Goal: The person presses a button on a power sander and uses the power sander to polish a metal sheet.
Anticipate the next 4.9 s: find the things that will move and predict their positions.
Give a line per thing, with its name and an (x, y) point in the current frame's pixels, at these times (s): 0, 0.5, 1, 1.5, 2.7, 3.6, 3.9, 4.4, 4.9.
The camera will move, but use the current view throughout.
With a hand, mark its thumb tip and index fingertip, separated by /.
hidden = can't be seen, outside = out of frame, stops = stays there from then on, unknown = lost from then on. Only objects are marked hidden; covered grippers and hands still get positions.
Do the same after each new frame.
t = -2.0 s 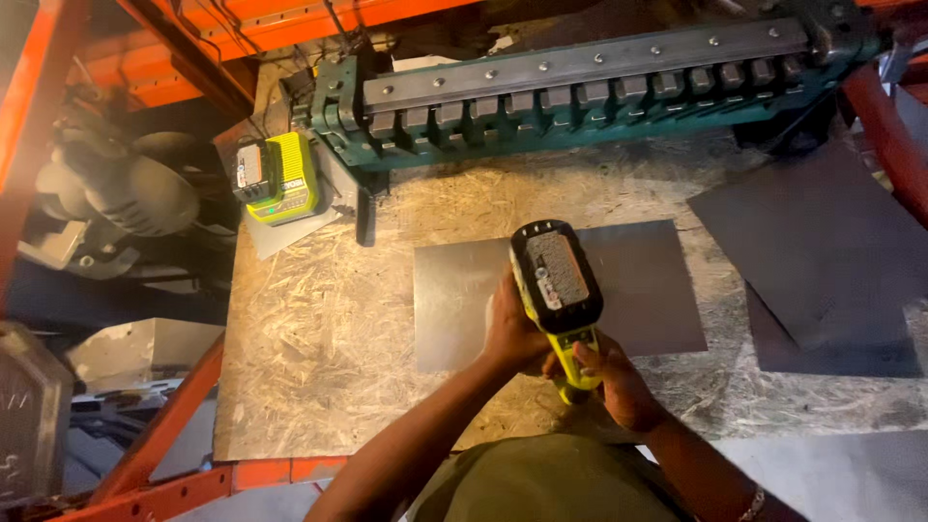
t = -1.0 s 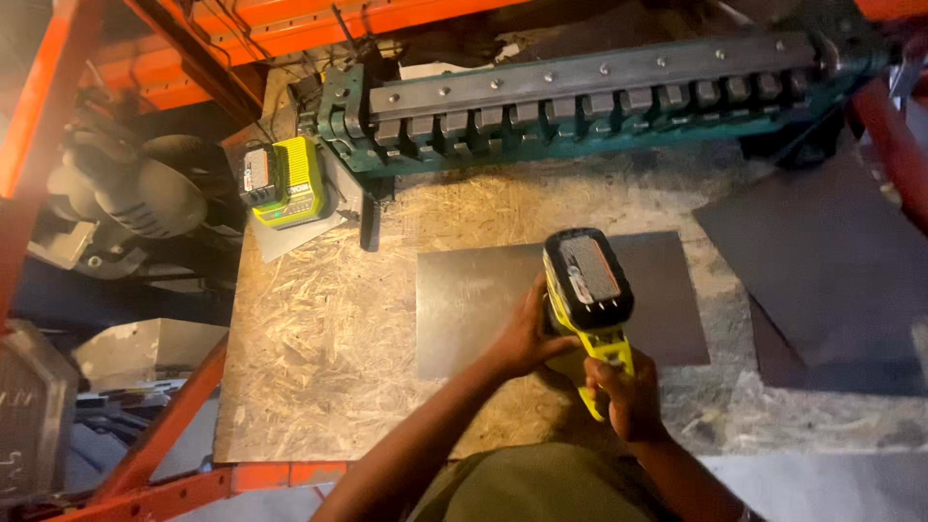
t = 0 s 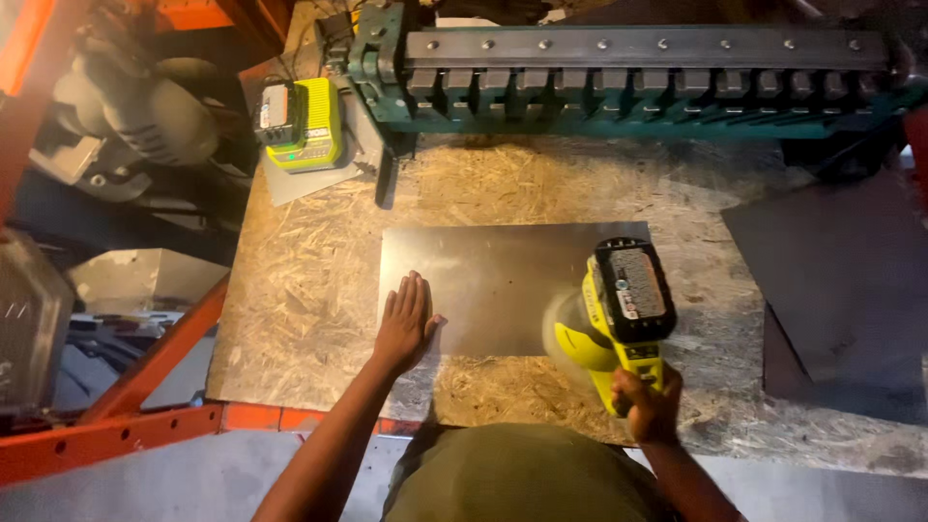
yellow-green cordless power sander: (616, 319) (559, 293) (526, 273) (493, 252) (453, 252) (413, 271) (380, 245) (388, 273) (516, 271)
shiny rectangular metal sheet: (516, 290) (517, 291) (520, 290) (515, 286) (502, 281) (488, 272) stops
left hand: (439, 318)/(423, 281) (438, 320)/(421, 284) (433, 319)/(421, 286) (435, 339)/(413, 307) (422, 364)/(399, 337) (330, 361)/(318, 329) (375, 375)/(378, 352) (299, 360)/(312, 349) (428, 278)/(401, 249)
right hand: (619, 371)/(623, 379) (551, 342)/(560, 348) (539, 306)/(549, 314) (491, 298)/(500, 312) (459, 298)/(465, 304) (413, 320)/(439, 318) (390, 284)/(404, 289) (398, 322)/(426, 306) (521, 315)/(532, 313)

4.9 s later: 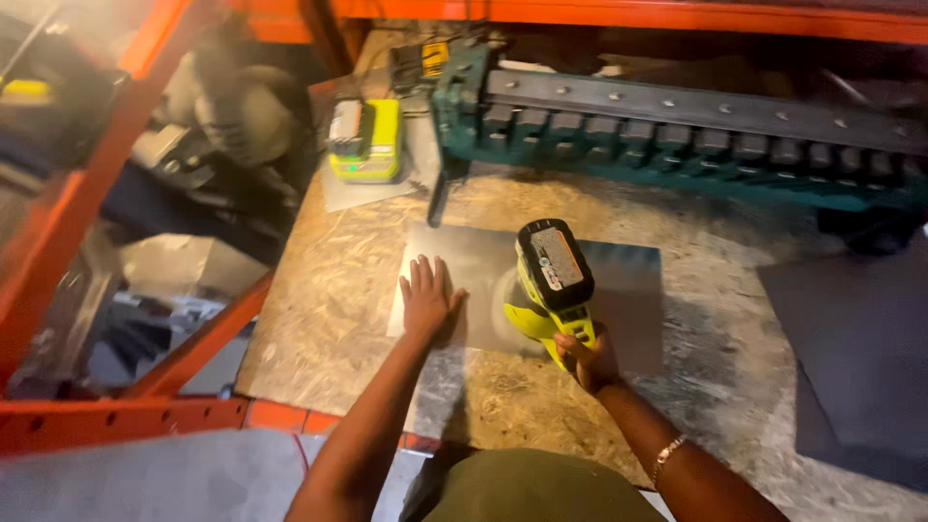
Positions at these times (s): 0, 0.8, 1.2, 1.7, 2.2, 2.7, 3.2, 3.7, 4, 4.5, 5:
yellow-green cordless power sander: (551, 290) (663, 296) (662, 293) (713, 309) (686, 321) (687, 324) (703, 327) (719, 269) (738, 239) (712, 252) (741, 331)
shiny rectangular metal sheet: (528, 296) (544, 293) (564, 299) (587, 285) (589, 281) (587, 283) (591, 284) (587, 280) (594, 285) (590, 297) (588, 297)
left hand: (464, 289)/(439, 258) (504, 344)/(492, 306) (524, 358)/(525, 318) (502, 279)/(502, 254) (522, 282)/(508, 246) (528, 285)/(510, 251) (529, 285)/(514, 250) (529, 286)/(516, 251) (528, 288)/(517, 254) (528, 302)/(517, 266) (527, 303)/(516, 267)
right hand: (554, 334)/(564, 333) (655, 334)/(662, 346) (655, 338)/(664, 351) (688, 349)/(699, 362) (673, 370)/(681, 383) (675, 381)/(687, 384) (691, 378)/(701, 387) (688, 320)/(701, 326) (715, 290)/(725, 294) (695, 300)/(703, 309) (715, 394)/(723, 404)

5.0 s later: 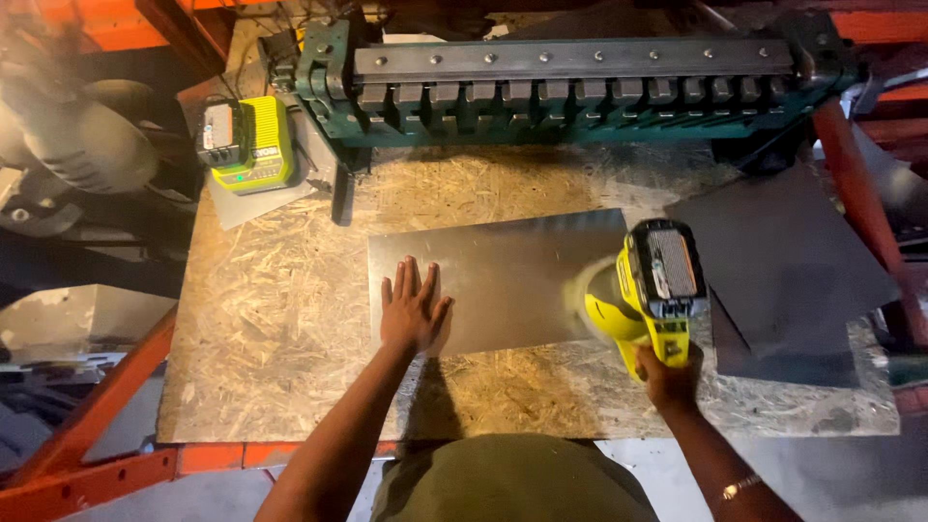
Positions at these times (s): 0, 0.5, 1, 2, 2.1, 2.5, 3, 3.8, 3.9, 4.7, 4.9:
yellow-green cordless power sander: (650, 290) (665, 289) (596, 220) (675, 284) (675, 299) (645, 289) (667, 234) (604, 221) (618, 220) (577, 228) (570, 243)
right hand: (635, 354)/(642, 363) (645, 347)/(655, 358) (594, 264)/(604, 269) (658, 344)/(671, 350) (656, 362)/(666, 367) (641, 340)/(644, 359) (647, 273)/(662, 277) (591, 273)/(603, 275) (602, 278)/(616, 278) (574, 277)/(580, 284) (569, 291)/(577, 293)

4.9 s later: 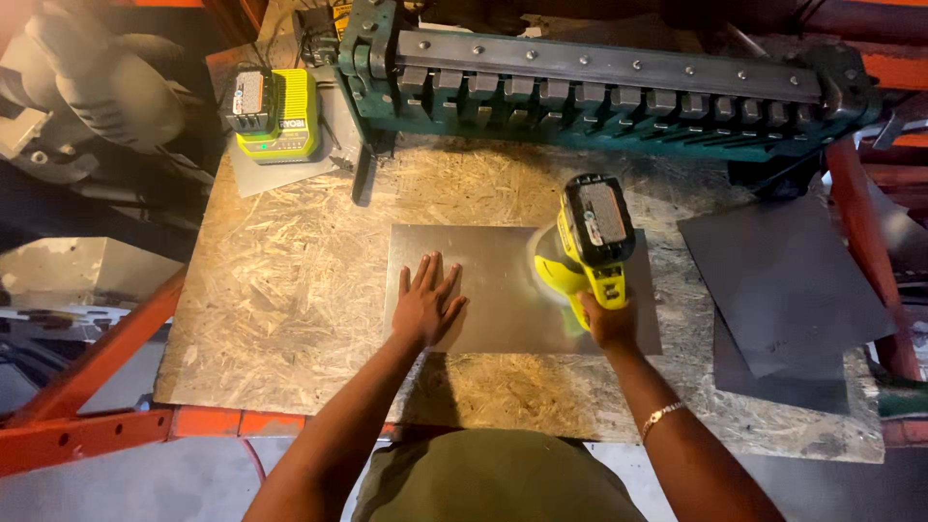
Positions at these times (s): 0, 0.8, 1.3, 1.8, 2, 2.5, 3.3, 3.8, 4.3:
yellow-green cordless power sander: (586, 246) (625, 247) (597, 279) (678, 253) (646, 250) (622, 282) (636, 294) (669, 304) (633, 296)
right hand: (579, 294)/(588, 296) (605, 302)/(614, 305) (592, 329)/(603, 329) (650, 300)/(661, 307) (623, 304)/(635, 302) (604, 334)/(612, 347) (615, 347)/(625, 351) (643, 356)/(652, 366) (612, 354)/(619, 362)

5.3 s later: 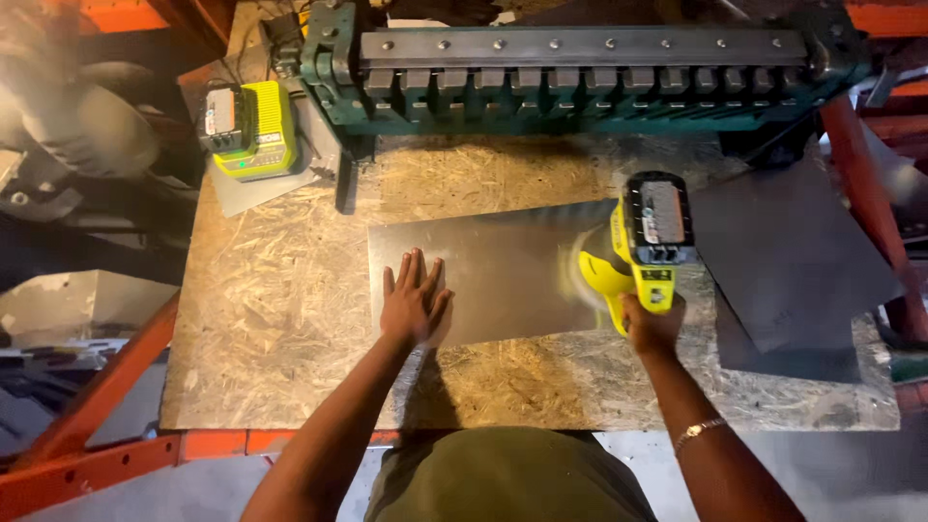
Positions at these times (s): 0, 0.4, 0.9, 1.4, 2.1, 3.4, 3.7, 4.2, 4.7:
yellow-green cordless power sander: (641, 246) (613, 221) (533, 200) (521, 216) (552, 217) (524, 232) (532, 253) (551, 225) (509, 278)
left hand: (449, 291)/(440, 258) (447, 295)/(441, 264) (446, 301)/(442, 267) (441, 302)/(439, 269) (441, 302)/(432, 271) (437, 305)/(430, 275) (436, 306)/(429, 275) (438, 301)/(427, 275) (436, 294)/(421, 273)
right hand: (620, 297)/(632, 302) (592, 264)/(601, 267) (527, 250)/(538, 251) (516, 266)/(526, 266) (547, 270)/(552, 276) (518, 287)/(530, 285) (524, 306)/(538, 303) (537, 275)/(548, 276) (508, 338)/(520, 327)

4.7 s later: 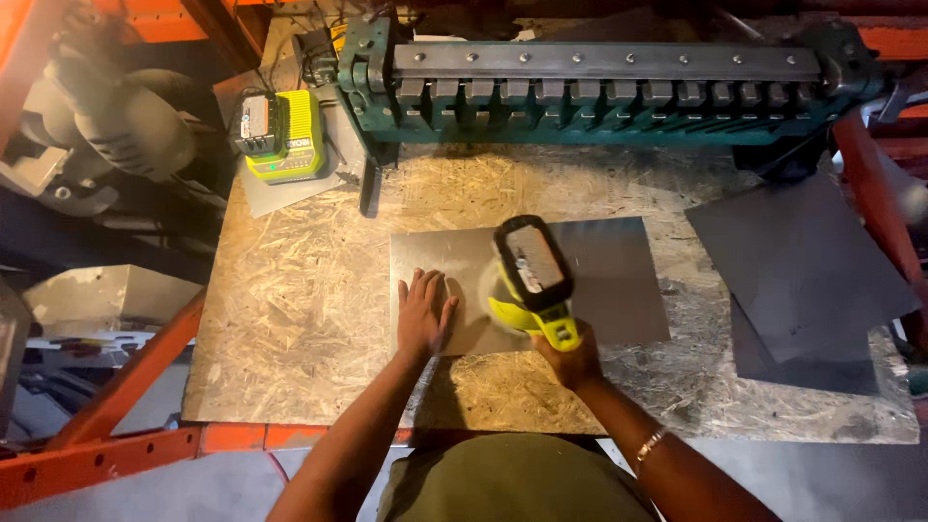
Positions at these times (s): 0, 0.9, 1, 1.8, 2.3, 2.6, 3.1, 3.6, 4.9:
yellow-green cordless power sander: (529, 283) (540, 264) (530, 277) (579, 258) (526, 318) (597, 311) (622, 287) (650, 302) (627, 216)
right hand: (527, 342)/(539, 332) (533, 324)/(544, 319) (527, 339)/(535, 325) (564, 308)/(575, 311) (531, 375)/(540, 358) (592, 367)/(603, 365) (607, 339)/(616, 343) (631, 353)/(636, 358) (608, 265)/(624, 273)

